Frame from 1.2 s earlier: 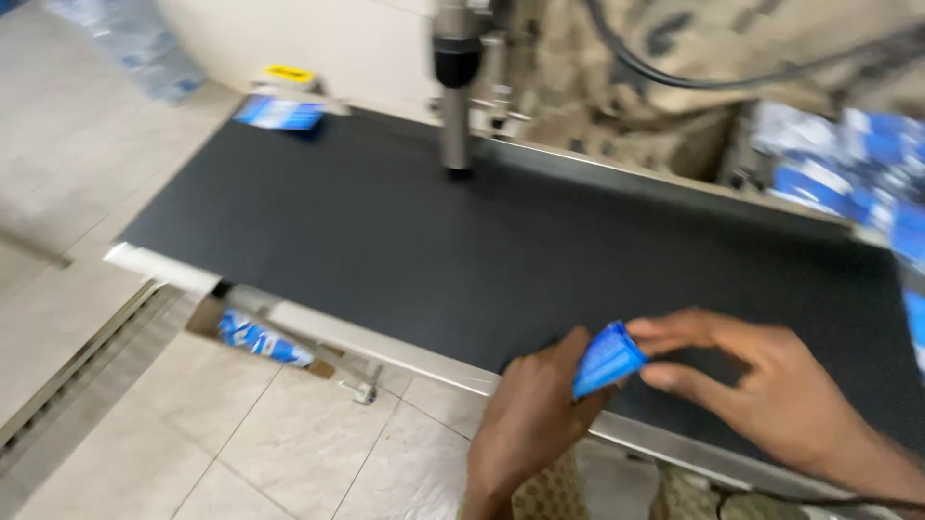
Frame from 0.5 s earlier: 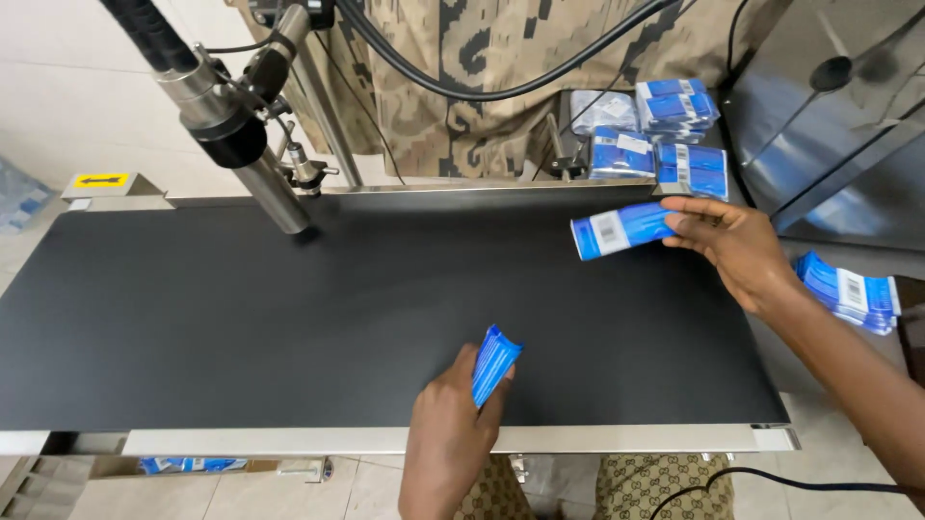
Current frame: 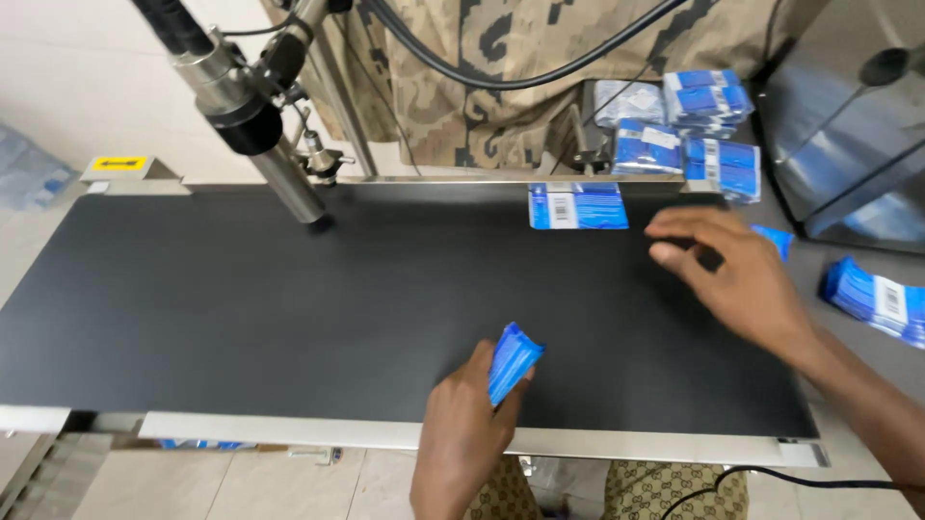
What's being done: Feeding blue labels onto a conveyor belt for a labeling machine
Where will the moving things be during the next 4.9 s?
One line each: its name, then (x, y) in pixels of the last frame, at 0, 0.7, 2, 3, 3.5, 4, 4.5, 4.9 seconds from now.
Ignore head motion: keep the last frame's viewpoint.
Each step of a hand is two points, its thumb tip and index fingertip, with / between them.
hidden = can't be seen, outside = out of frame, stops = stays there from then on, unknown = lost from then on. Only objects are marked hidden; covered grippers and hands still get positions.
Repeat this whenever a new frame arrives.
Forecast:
stack of blue labels: (510, 365) (556, 372) (562, 380) (457, 372) (568, 370) (558, 362) (293, 447) (267, 447)
blue barcode label: hidden (618, 307) (451, 209) (451, 209) hidden hidden hidden hidden
blue barcode label: hidden hidden hidden (340, 206) (340, 206) (340, 206) (340, 206) (309, 209)
left hand: (525, 378)/(505, 379) (550, 401)/(544, 378) (557, 405)/(548, 390) (498, 357)/(490, 357) (588, 387)/(549, 374) (571, 381)/(535, 374) (339, 417)/(343, 440) (305, 417)/(305, 431)
right hand: (658, 255)/(650, 235) (654, 292)/(647, 267) (605, 369)/(578, 348) (685, 220)/(686, 198) (603, 366)/(574, 339) (625, 328)/(615, 308) (349, 283)/(338, 239) (311, 265)/(314, 230)

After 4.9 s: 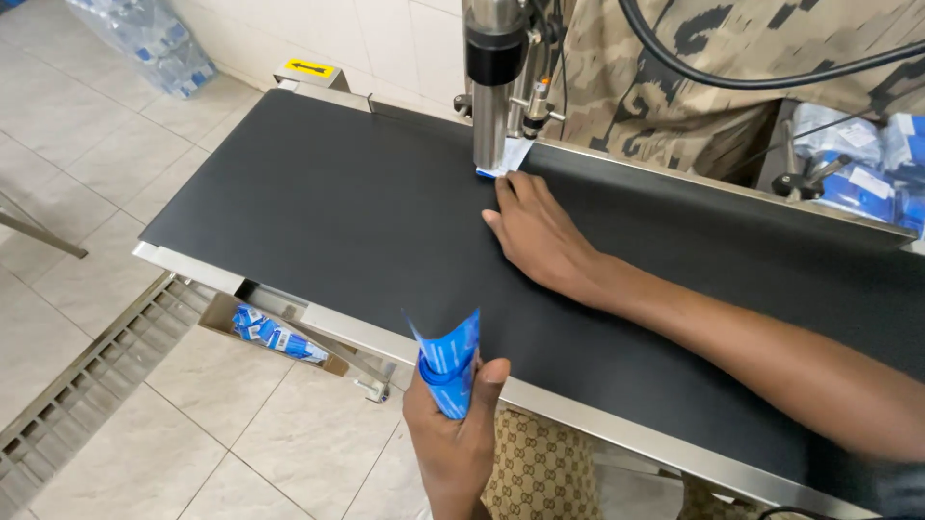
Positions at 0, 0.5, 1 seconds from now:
stack of blue labels: (449, 378) (473, 377) (489, 378)
blue barcode label: (506, 159) (640, 189) (676, 204)
left hand: (498, 363)/(480, 375) (526, 364)/(503, 355) (545, 364)/(513, 325)
right hand: (486, 215)/(495, 181) (651, 222)/(650, 216) (666, 236)/(627, 208)

